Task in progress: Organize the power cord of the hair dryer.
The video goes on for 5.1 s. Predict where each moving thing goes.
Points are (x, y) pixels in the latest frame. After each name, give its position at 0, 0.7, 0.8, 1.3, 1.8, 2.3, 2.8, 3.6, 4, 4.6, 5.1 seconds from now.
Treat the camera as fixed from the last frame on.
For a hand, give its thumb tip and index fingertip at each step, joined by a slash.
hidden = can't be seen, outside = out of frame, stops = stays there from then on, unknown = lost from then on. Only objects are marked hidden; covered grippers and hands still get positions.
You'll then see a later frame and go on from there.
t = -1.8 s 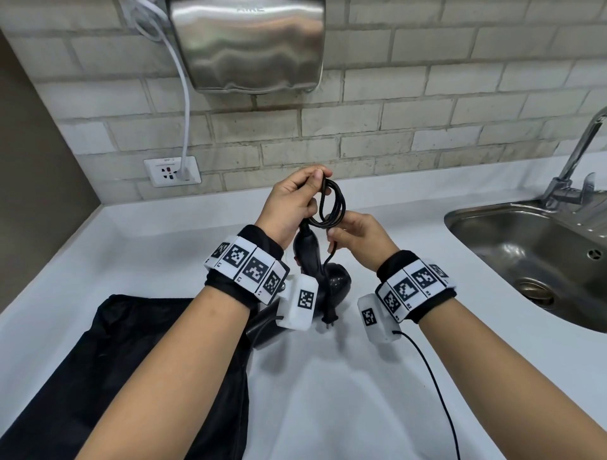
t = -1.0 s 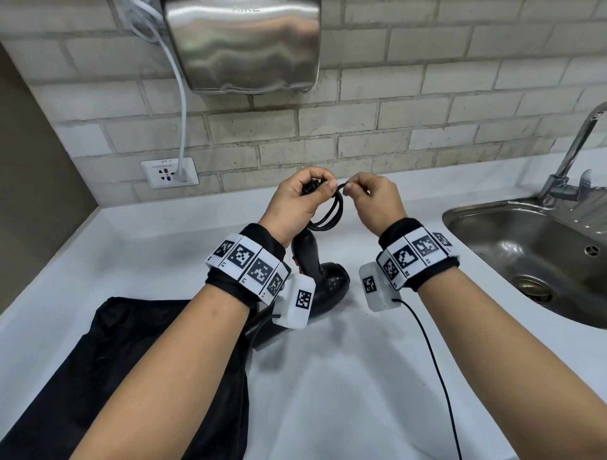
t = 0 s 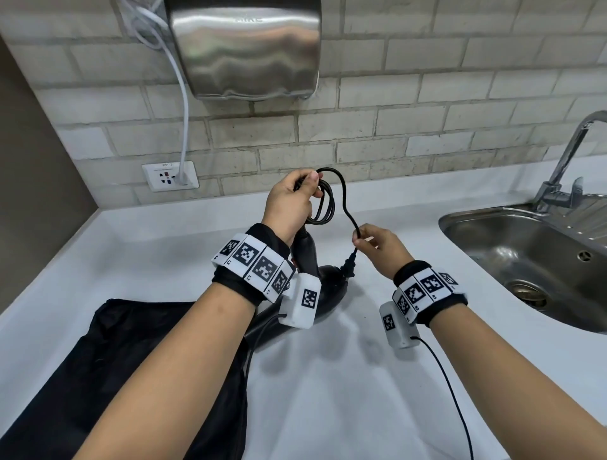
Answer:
black power cord with plug: (324, 201) (323, 198) (323, 199) (322, 201) (334, 199) (338, 197) (332, 207) (338, 214) (338, 206) (329, 202) (327, 200)
left hand: (312, 174)/(320, 175) (309, 173)/(316, 172) (308, 171)/(316, 172) (315, 173)/(325, 174) (325, 178)/(338, 180) (323, 175)/(339, 172) (317, 174)/(332, 179) (348, 189)/(350, 191) (344, 186)/(349, 179) (320, 177)/(328, 176) (315, 177)/(321, 171)
right hand: (355, 241)/(354, 243) (354, 190)/(368, 182) (340, 196)/(354, 186) (326, 207)/(329, 204) (329, 196)/(329, 174) (325, 207)/(324, 189) (359, 251)/(360, 266) (359, 194)/(358, 211) (371, 148)/(366, 166) (368, 203)/(355, 208) (370, 213)/(363, 216)

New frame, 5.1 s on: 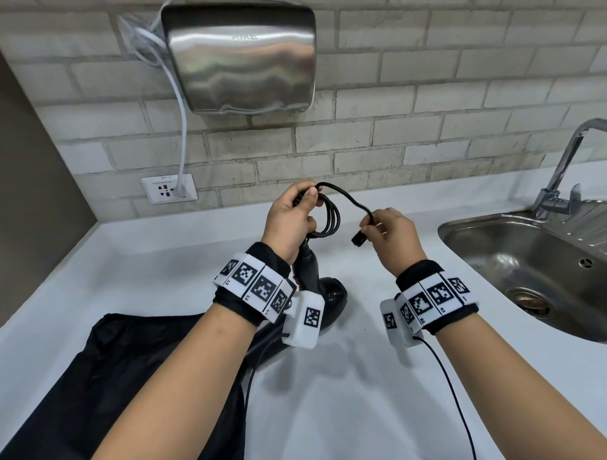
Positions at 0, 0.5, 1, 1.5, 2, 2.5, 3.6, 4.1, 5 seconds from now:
black power cord with plug: (324, 212) (326, 212) (325, 209) (337, 213) (336, 225) (333, 225) (324, 213) (328, 213) (329, 217)
left hand: (312, 191)/(317, 184) (311, 190)/(321, 188) (328, 192)/(336, 193) (336, 198)/(347, 193) (331, 197)/(339, 200) (341, 207)/(340, 202) (322, 194)/(324, 190) (321, 190)/(326, 190) (315, 189)/(330, 188)
right hand: (367, 225)/(360, 228) (347, 200)/(348, 199) (333, 222)/(334, 221) (335, 226)/(330, 197) (364, 248)/(351, 251) (358, 214)/(355, 228) (361, 227)/(354, 226) (344, 200)/(339, 195) (323, 222)/(324, 223)

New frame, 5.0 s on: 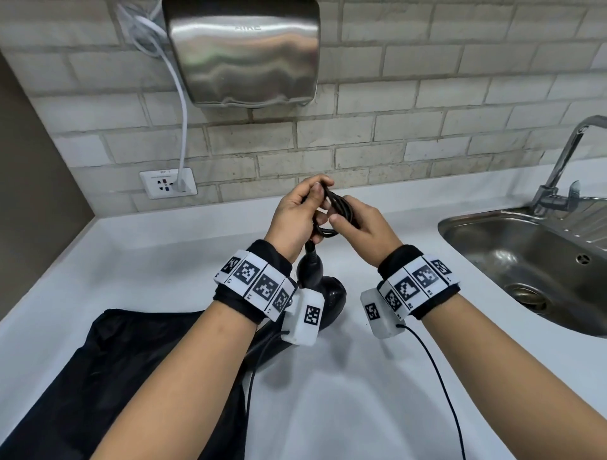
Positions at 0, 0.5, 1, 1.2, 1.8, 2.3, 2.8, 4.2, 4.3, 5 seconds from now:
black power cord with plug: (334, 212) (340, 220) (349, 220) (345, 217) (333, 212) (335, 212) (338, 216) (346, 223) (345, 224) (338, 212)
left hand: (320, 184)/(336, 182) (344, 198)/(349, 195) (359, 200)/(367, 187) (353, 195)/(361, 191) (323, 185)/(331, 184) (326, 184)/(337, 180) (347, 187)/(347, 191) (361, 200)/(358, 201) (365, 202)/(361, 212) (336, 189)/(344, 184)
right hand: (328, 216)/(329, 217) (369, 205)/(365, 214) (385, 157)/(381, 164) (379, 164)/(375, 171) (353, 222)/(339, 214) (334, 210)/(330, 193) (335, 219)/(344, 205) (371, 197)/(368, 196) (370, 193)/(368, 189) (362, 219)/(352, 210)

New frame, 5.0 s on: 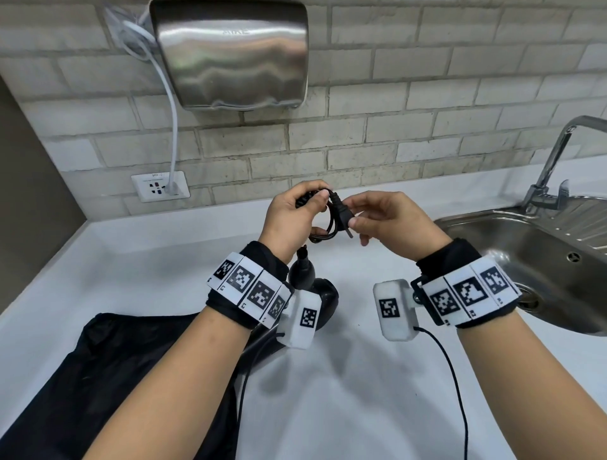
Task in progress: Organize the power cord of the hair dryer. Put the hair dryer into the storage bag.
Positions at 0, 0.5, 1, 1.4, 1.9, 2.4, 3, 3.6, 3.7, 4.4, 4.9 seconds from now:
black hair dryer: (318, 289) (314, 291) (315, 291) (318, 292) (318, 297) (321, 306) (353, 283) (355, 284) (355, 283) (367, 289) (367, 289)
black power cord with plug: (326, 213) (322, 214) (320, 213) (321, 220) (328, 228) (325, 234) (270, 301) (284, 322) (285, 323) (254, 377) (254, 377)
black fabric storage bag: (112, 380) (112, 380) (112, 380) (112, 380) (112, 380) (112, 380) (112, 380) (112, 380) (112, 380) (155, 412) (91, 430)
left hand: (324, 191)/(331, 186) (319, 185)/(330, 184) (330, 191)/(330, 190) (334, 203)/(328, 196) (313, 203)/(331, 204) (310, 216)/(314, 221) (257, 290)/(259, 294) (272, 307)/(267, 321) (268, 307)/(269, 314) (169, 335)/(168, 316) (161, 336)/(171, 309)
right hand: (350, 221)/(340, 211) (321, 222)/(327, 202) (324, 223)/(333, 211) (326, 227)/(327, 211) (321, 325)/(308, 304) (332, 312)/(325, 292) (360, 306)/(338, 294) (363, 309)/(338, 304) (360, 310)/(337, 304) (249, 324)/(245, 313) (207, 319)/(197, 314)

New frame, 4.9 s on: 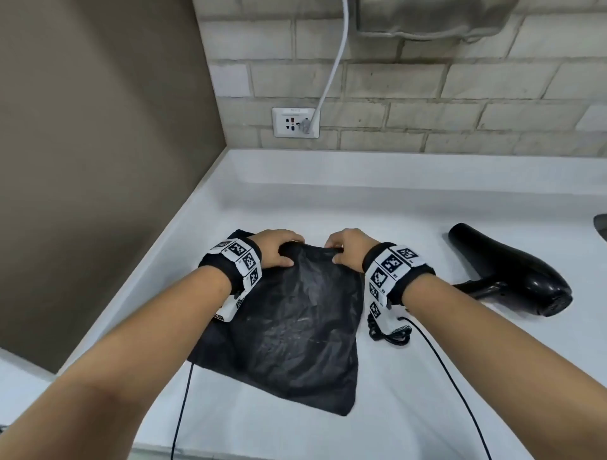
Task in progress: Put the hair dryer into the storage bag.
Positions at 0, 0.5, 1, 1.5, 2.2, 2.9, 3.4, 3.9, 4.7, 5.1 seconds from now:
black power cord with plug: (389, 330) (389, 330) (389, 330) (389, 330) (389, 330) (389, 330) (389, 330) (383, 320) (418, 318) (434, 322)
black fabric storage bag: (289, 322) (280, 292) (313, 260) (334, 225) (343, 239) (340, 258) (327, 242) (343, 248) (376, 257) (393, 265)
left hand: (292, 262)/(299, 241) (305, 222)/(302, 229) (306, 246)/(306, 234) (289, 218)/(310, 205) (295, 254)/(313, 222) (291, 272)/(309, 238) (298, 249)/(288, 238) (308, 254)/(301, 241) (327, 258)/(326, 246) (339, 264)/(337, 235)
right hand: (336, 258)/(325, 251) (355, 242)/(375, 256) (353, 190)/(346, 206) (402, 228)/(388, 197) (410, 243)/(407, 225) (405, 263)/(396, 238) (400, 302)/(432, 288) (383, 303)/(432, 300) (415, 303)/(459, 324) (443, 316)/(466, 323)

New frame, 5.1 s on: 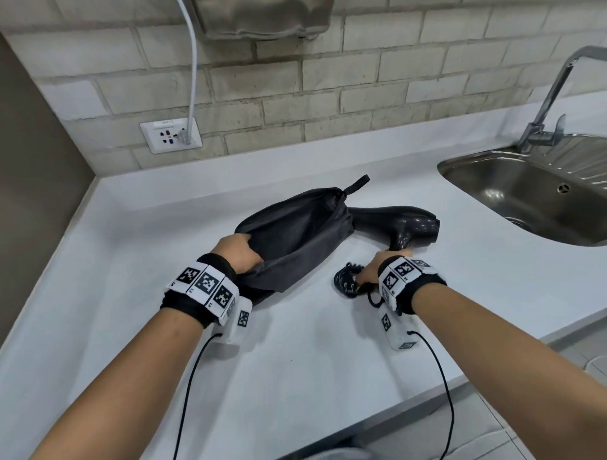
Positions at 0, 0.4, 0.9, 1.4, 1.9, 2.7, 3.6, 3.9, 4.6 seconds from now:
black hair dryer: (400, 226) (413, 167) (292, 115) (283, 187) (281, 189) (264, 185) (262, 208) (261, 217) (235, 195)
black power cord with plug: (351, 281) (370, 230) (287, 218) (310, 245) hidden hidden hidden hidden hidden
black fabric storage bag: (294, 239) (291, 238) (285, 276) (262, 261) (266, 265) (247, 254) (258, 256) (262, 250) (281, 228)
left hand: (257, 260)/(249, 235) (249, 255)/(245, 222) (261, 267)/(277, 243) (217, 250)/(236, 234) (224, 255)/(237, 212) (201, 182)/(196, 172) (264, 223)/(256, 171) (247, 218)/(233, 171) (247, 227)/(239, 184)
right hand: (359, 274)/(377, 273) (379, 228)/(393, 222) (295, 212)/(304, 199) (311, 254)/(314, 240) (317, 244)/(309, 218) (288, 231)/(293, 198) (293, 251)/(285, 216) (306, 246)/(309, 226) (344, 163)/(327, 153)

